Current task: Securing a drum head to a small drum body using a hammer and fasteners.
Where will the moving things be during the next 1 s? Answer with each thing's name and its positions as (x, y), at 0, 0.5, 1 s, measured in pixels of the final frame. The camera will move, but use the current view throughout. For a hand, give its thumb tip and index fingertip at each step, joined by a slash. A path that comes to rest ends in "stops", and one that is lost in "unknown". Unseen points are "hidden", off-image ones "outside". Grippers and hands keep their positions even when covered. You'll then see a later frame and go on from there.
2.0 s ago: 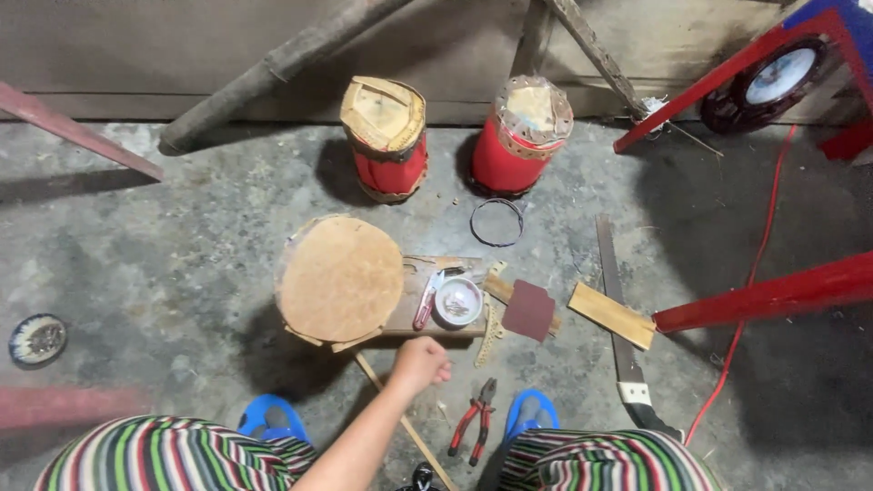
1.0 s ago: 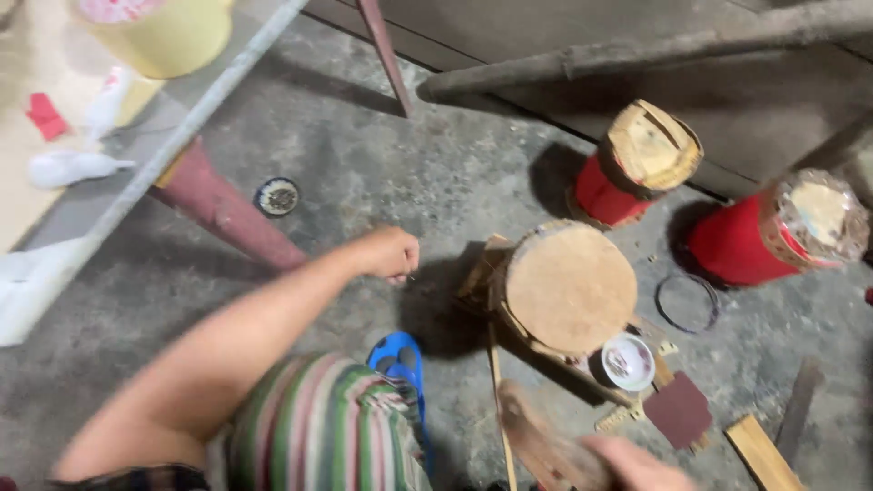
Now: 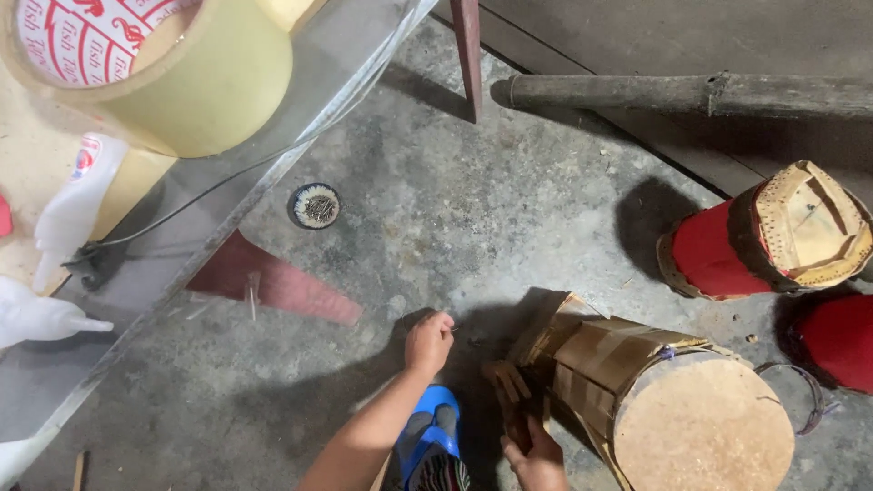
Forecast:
claw hammer with wooden handle: (514, 406) (490, 368) (468, 361)
right hand: (502, 437)/(520, 416) (482, 397)/(494, 376) (468, 388)/(476, 370)

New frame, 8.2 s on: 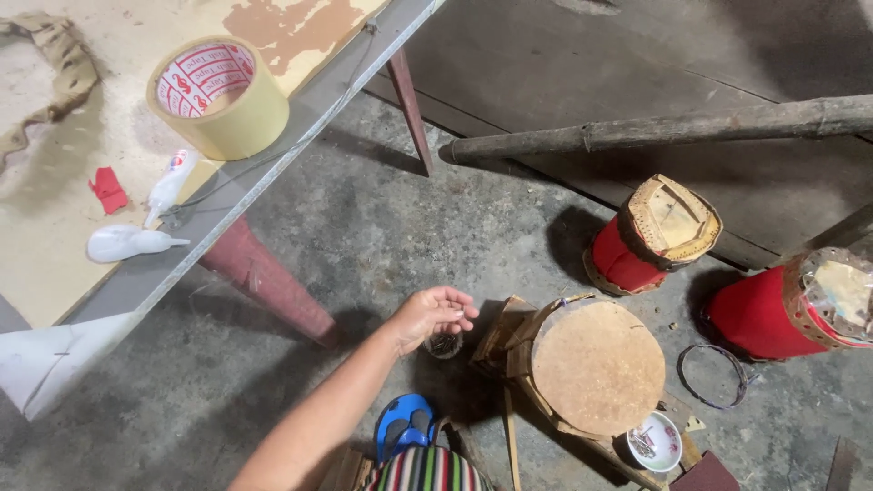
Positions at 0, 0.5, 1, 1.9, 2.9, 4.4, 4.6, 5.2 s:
claw hammer with wooden handle: hidden hidden (477, 463) outside (665, 489) (588, 470) (602, 474) (598, 478)
left hand: (459, 313)/(470, 301) (490, 307)/(503, 292) (606, 336)/(598, 324) (545, 382)/(549, 387) (551, 393)/(547, 397) (557, 388)/(549, 393) (539, 396)/(552, 394) (549, 396)/(540, 399)

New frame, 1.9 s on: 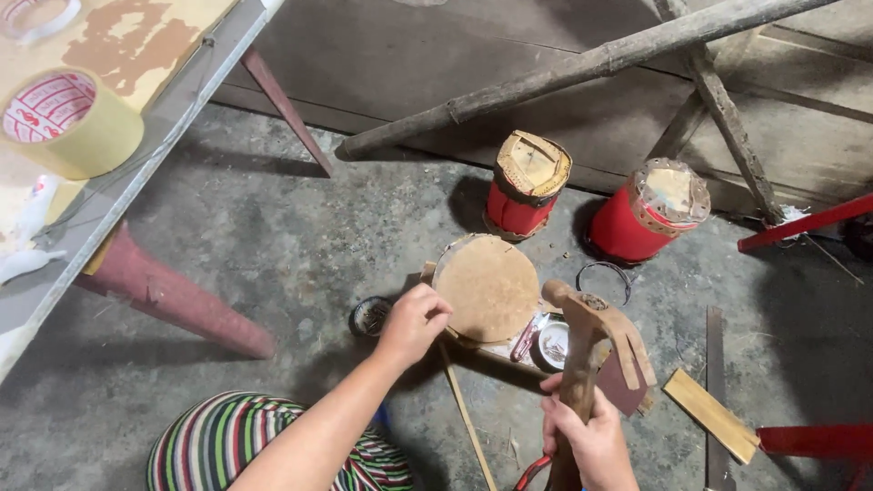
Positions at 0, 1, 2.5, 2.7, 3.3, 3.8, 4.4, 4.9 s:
claw hammer with wooden handle: (578, 371) (546, 365) (484, 368) (493, 366) (491, 370) (482, 368) (493, 369) (517, 360)
right hand: (543, 398)/(543, 389) (521, 396)/(523, 388) (475, 412)/(477, 377) (483, 408)/(485, 375) (476, 413)/(487, 377) (469, 406)/(478, 379) (481, 406)/(484, 381) (504, 398)/(502, 378)

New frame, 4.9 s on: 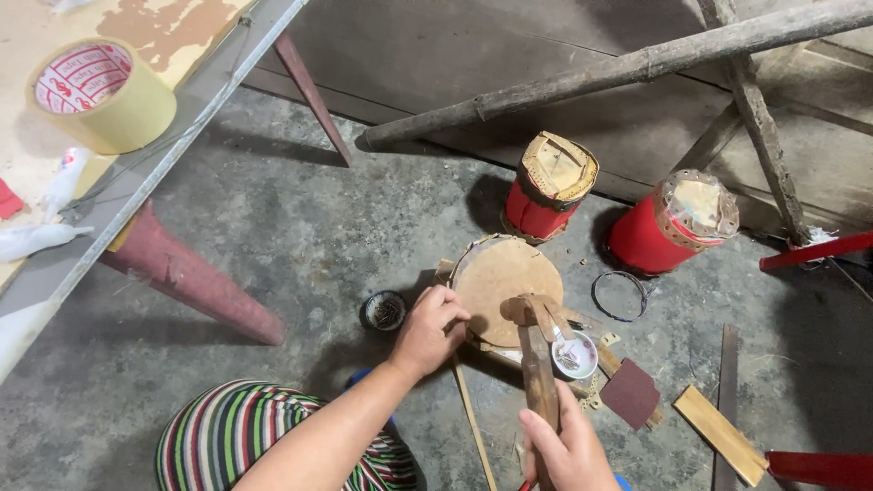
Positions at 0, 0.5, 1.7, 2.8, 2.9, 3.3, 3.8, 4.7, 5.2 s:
claw hammer with wooden handle: (537, 368) (552, 365) (560, 362) (495, 373) (496, 371) (500, 372) (514, 370) (499, 372) (500, 373)
left hand: (472, 325)/(468, 320) (461, 328)/(465, 317) (463, 321)/(459, 324) (460, 306)/(456, 327) (460, 308)/(455, 325) (462, 314)/(453, 327) (461, 330)/(462, 327) (464, 330)/(469, 326) (471, 323)/(465, 331)
right hand: (523, 406)/(520, 385) (536, 400)/(535, 389) (545, 400)/(545, 374) (482, 414)/(486, 387) (484, 413)/(489, 385) (484, 415)/(496, 379) (499, 408)/(502, 384) (487, 413)/(487, 392) (486, 413)/(489, 390)

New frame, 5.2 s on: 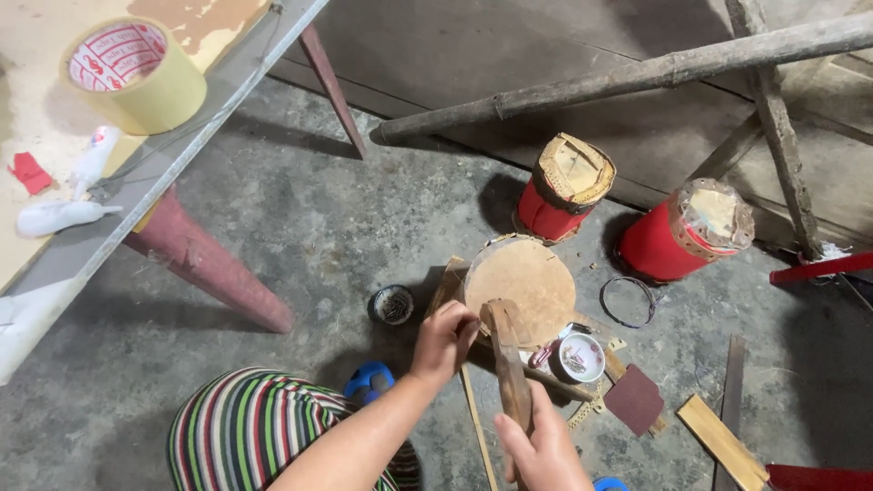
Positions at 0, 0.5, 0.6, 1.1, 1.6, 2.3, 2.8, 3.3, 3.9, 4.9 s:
claw hammer with wooden handle: (510, 371) (521, 373) (514, 370) (512, 369) (522, 370) (523, 367) (525, 369) (515, 373) (542, 356) (519, 363)
left hand: (482, 320)/(475, 327) (475, 322)/(471, 330) (474, 321)/(470, 330) (477, 323)/(481, 328) (475, 332)/(473, 309) (481, 331)/(472, 304) (482, 331)/(474, 302) (481, 332)/(474, 309) (476, 330)/(472, 314) (465, 328)/(479, 320)
right hand: (496, 410)/(498, 387) (503, 416)/(508, 387) (500, 413)/(503, 387) (498, 407)/(500, 387) (504, 414)/(512, 385) (506, 411)/(513, 383) (506, 417)/(511, 386) (500, 419)/(504, 387) (527, 402)/(523, 375) (507, 398)/(509, 373)

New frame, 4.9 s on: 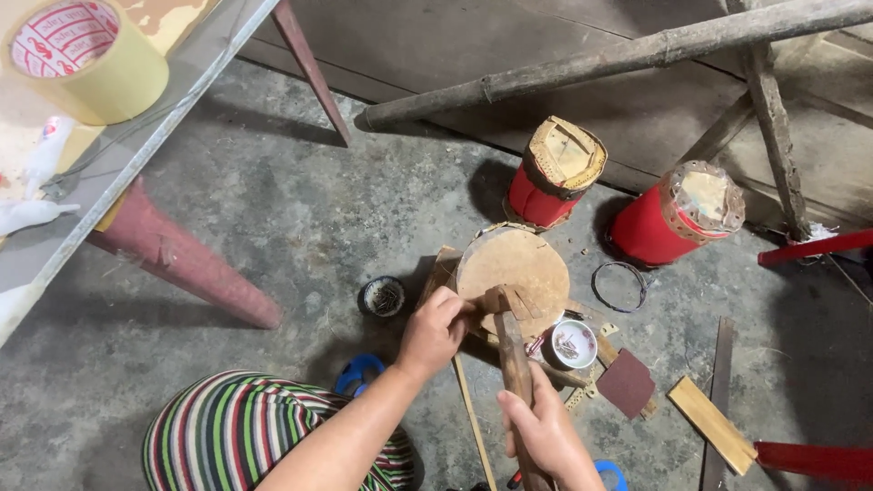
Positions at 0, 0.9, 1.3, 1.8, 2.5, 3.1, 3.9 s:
right hand: (501, 391)/(503, 364) (505, 413)/(508, 381) (502, 404)/(505, 380) (507, 411)/(509, 383) (504, 400)/(501, 383) (493, 407)/(493, 379) (509, 401)/(507, 368)

